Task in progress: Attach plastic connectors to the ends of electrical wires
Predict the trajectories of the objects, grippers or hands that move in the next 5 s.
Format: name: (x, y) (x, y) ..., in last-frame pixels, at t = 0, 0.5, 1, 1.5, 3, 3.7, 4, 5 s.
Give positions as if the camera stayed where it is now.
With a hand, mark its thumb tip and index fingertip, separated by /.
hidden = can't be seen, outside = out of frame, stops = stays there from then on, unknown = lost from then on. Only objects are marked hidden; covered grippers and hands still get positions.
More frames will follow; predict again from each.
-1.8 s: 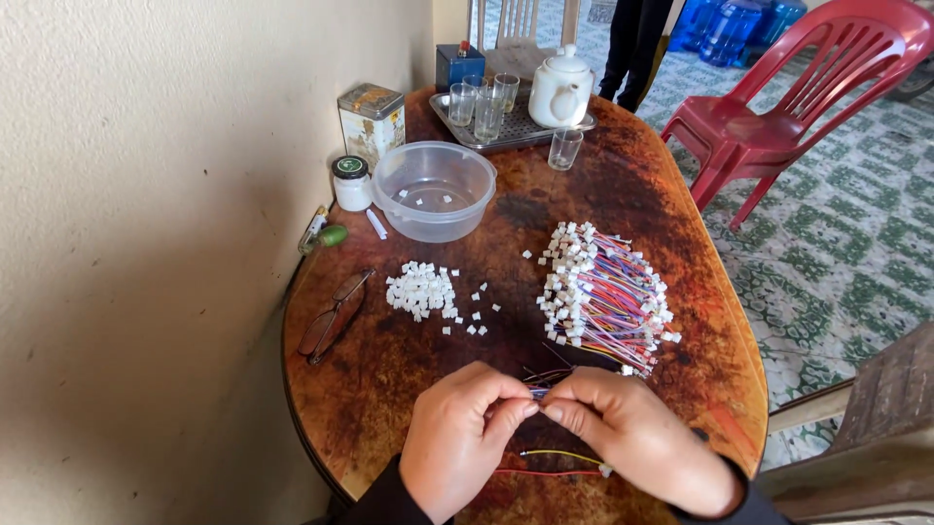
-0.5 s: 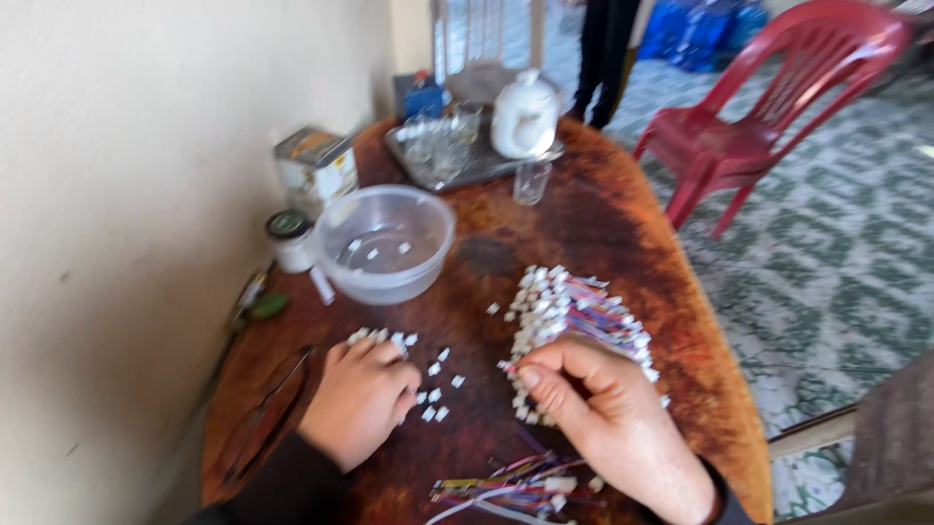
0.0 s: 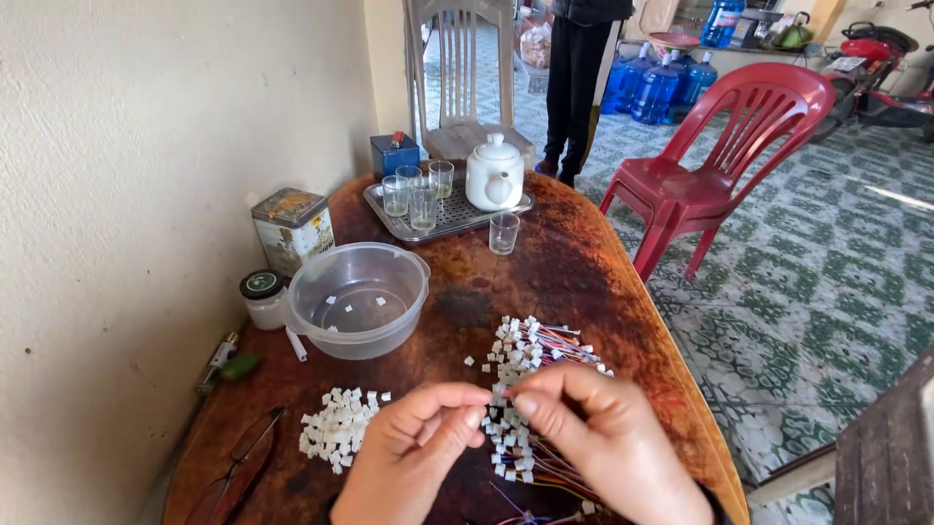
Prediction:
red and dark wire pair: (511, 394) (490, 411) (489, 406) (495, 406) (491, 414) (492, 416) (490, 423) (549, 375)
small white plastic connector: (483, 419) (485, 429) (479, 416) (463, 399) (473, 411) (477, 416) (480, 422) (535, 378)
left hand: (479, 418)/(490, 401) (483, 421)/(486, 407) (481, 414)/(485, 411) (459, 407)/(472, 381) (463, 417)/(479, 398) (472, 421)/(483, 403) (476, 425)/(487, 407) (352, 454)/(387, 446)
right hand: (519, 403)/(516, 405) (498, 420)/(501, 433) (502, 416)/(500, 418) (510, 415)/(508, 417) (505, 421)/(505, 422) (503, 420)/(506, 431) (495, 424)/(501, 433) (553, 384)/(554, 374)

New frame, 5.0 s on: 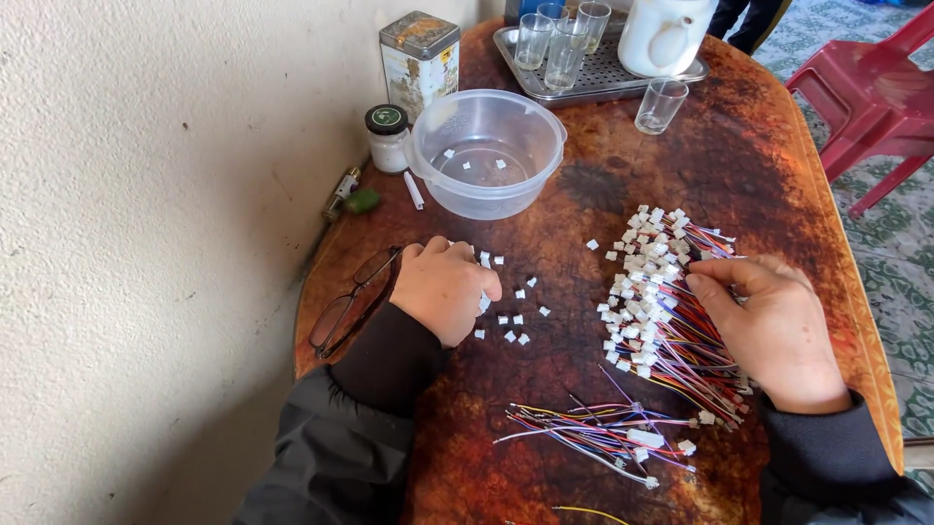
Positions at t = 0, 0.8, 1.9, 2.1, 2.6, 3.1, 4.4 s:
white and black wire pair: hidden hidden hidden hidden (678, 309) (641, 315) (628, 298)
small white plastic connector: hidden hidden hidden hidden hidden (615, 302) (602, 285)
left hand: (461, 301)/(494, 303) (498, 307)/(494, 318) (607, 328)/(619, 320) (618, 341)/(634, 338) (627, 315)/(641, 301) (625, 304)/(630, 302) (598, 288)/(614, 273)
right hand: (695, 281)/(698, 271) (631, 440)/(631, 424) (590, 461)/(611, 467) (584, 464)/(611, 469) (706, 342)/(697, 376) (658, 339)/(671, 354) (639, 311)/(634, 323)

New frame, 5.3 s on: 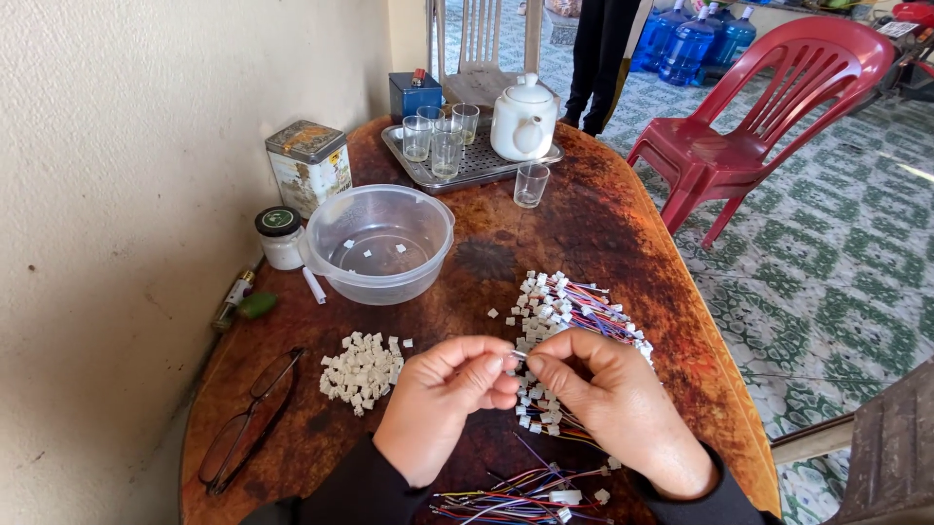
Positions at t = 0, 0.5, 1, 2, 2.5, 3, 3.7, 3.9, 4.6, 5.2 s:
small white plastic connector: (508, 362) (491, 352) (493, 353) (502, 362) (506, 366) (507, 369) hidden hidden hidden hidden
left hand: (496, 361)/(510, 349) (486, 349)/(501, 342) (488, 351)/(495, 343) (498, 368)/(505, 349) (504, 374)/(510, 355) (501, 377)/(507, 359) (592, 320)/(626, 238) (484, 343)/(528, 289) (327, 390)/(367, 376) (401, 370)/(414, 350)
right hand: (532, 365)/(530, 368) (528, 368)/(526, 373) (532, 369)/(530, 369) (534, 373)/(534, 380) (531, 376)/(533, 382) (526, 374)/(529, 383) (589, 354)/(587, 360) (585, 365)/(587, 354) outside/(547, 504) outside

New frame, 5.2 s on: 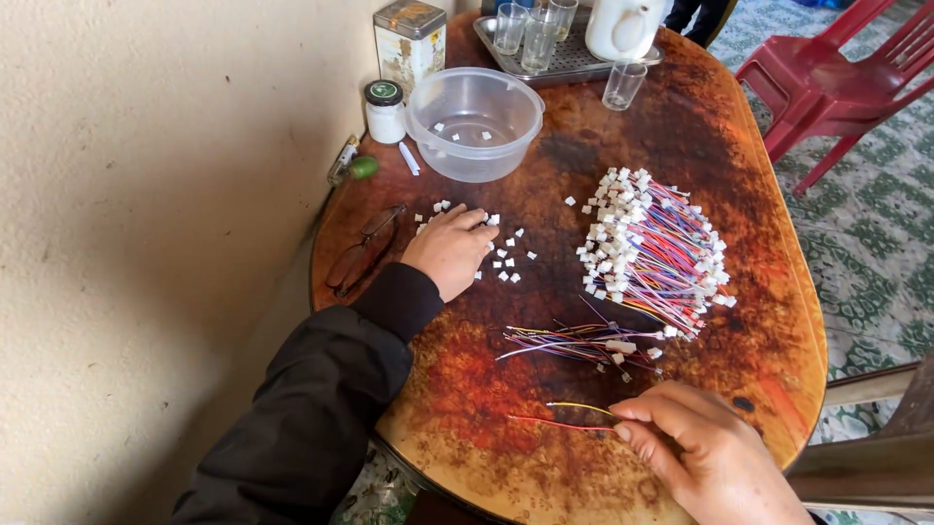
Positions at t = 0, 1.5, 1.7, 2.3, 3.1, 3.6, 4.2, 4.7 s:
left hand: (484, 244)/(495, 233) (495, 269)/(494, 263) (497, 260)/(501, 249) (551, 235)/(565, 230) (550, 238)/(561, 228) (549, 240)/(559, 233) (554, 253)/(568, 247) (554, 257)/(566, 253)
right hand: (623, 435)/(613, 413) (597, 298)/(597, 313) (564, 311)/(577, 324) (592, 323)/(604, 330) (575, 354)/(582, 356) (561, 362)/(573, 364) (602, 334)/(616, 343) (527, 380)/(542, 373)

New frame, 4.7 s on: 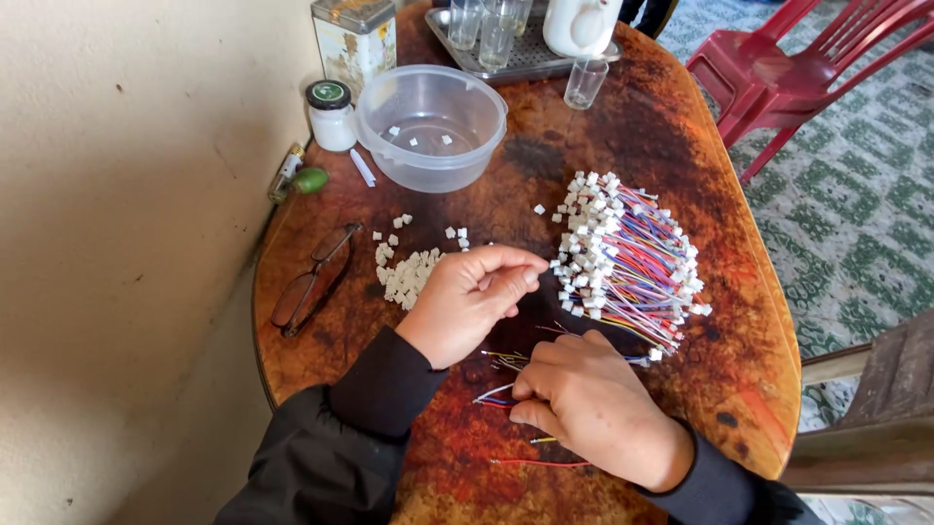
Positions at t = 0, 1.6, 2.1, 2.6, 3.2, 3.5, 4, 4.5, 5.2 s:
red and blue wire pair: hidden (590, 295) hidden hidden (578, 230) (580, 232) (576, 237) stops
white wire pair with connector: (496, 392) (535, 358) (536, 372) stops
left hand: (533, 276)/(546, 270) (505, 326)/(509, 292) (636, 294)/(637, 292) (614, 290)/(619, 286) (558, 230)/(568, 218) (559, 235)/(568, 228) (559, 237)/(561, 234) (558, 242)/(561, 244) (561, 239)/(567, 239)
right hand: (510, 413)/(525, 403) (613, 304)/(599, 303) (538, 358)/(501, 258) unknown

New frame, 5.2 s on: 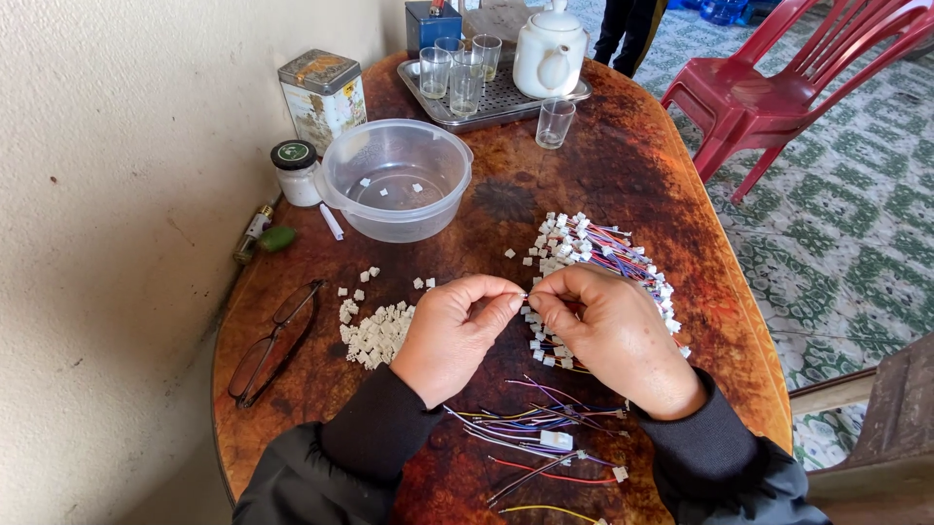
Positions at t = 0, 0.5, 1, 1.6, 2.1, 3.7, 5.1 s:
red and blue wire pair: (527, 298) (523, 291) (519, 292) (515, 294) (519, 297) (564, 330) hidden
small white plastic connector: hidden hidden (493, 285) (501, 293) (507, 296) (551, 329) hidden
left hand: (517, 295)/(524, 295) (509, 292)/(518, 293) (486, 278)/(499, 278) (493, 287)/(508, 280) (501, 293)/(513, 282) outside (469, 339)/(473, 344)
right hand: (537, 301)/(540, 304) (535, 296)/(530, 298) (872, 168)/(852, 172) (526, 303)/(525, 306) (527, 304)/(530, 309) (574, 355)/(565, 335) (486, 451)/(500, 450)

